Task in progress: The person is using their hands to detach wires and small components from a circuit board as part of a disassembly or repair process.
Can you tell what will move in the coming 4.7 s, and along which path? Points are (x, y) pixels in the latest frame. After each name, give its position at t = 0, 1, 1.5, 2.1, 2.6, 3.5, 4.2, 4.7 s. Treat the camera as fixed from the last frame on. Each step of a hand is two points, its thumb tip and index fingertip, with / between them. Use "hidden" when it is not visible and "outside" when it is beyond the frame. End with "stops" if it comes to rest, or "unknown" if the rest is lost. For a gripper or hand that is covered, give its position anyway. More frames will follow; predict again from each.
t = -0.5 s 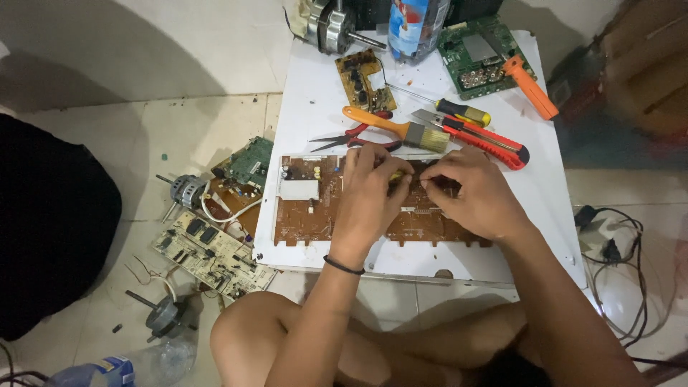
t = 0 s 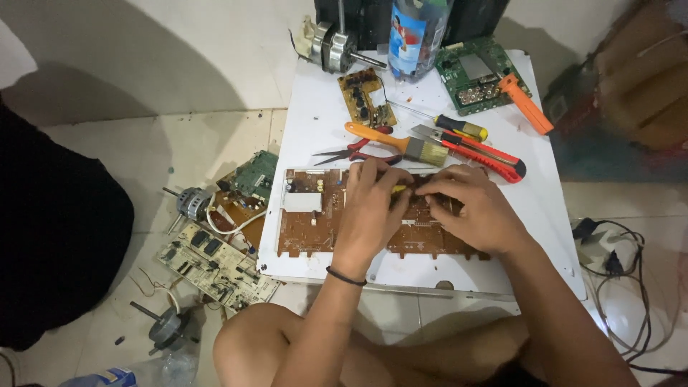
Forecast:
left hand: (407, 195)/(409, 185) (415, 198)/(414, 196) (412, 200)/(414, 191) (419, 189)/(417, 190) (418, 183)/(417, 183) (405, 190)/(405, 186) stops

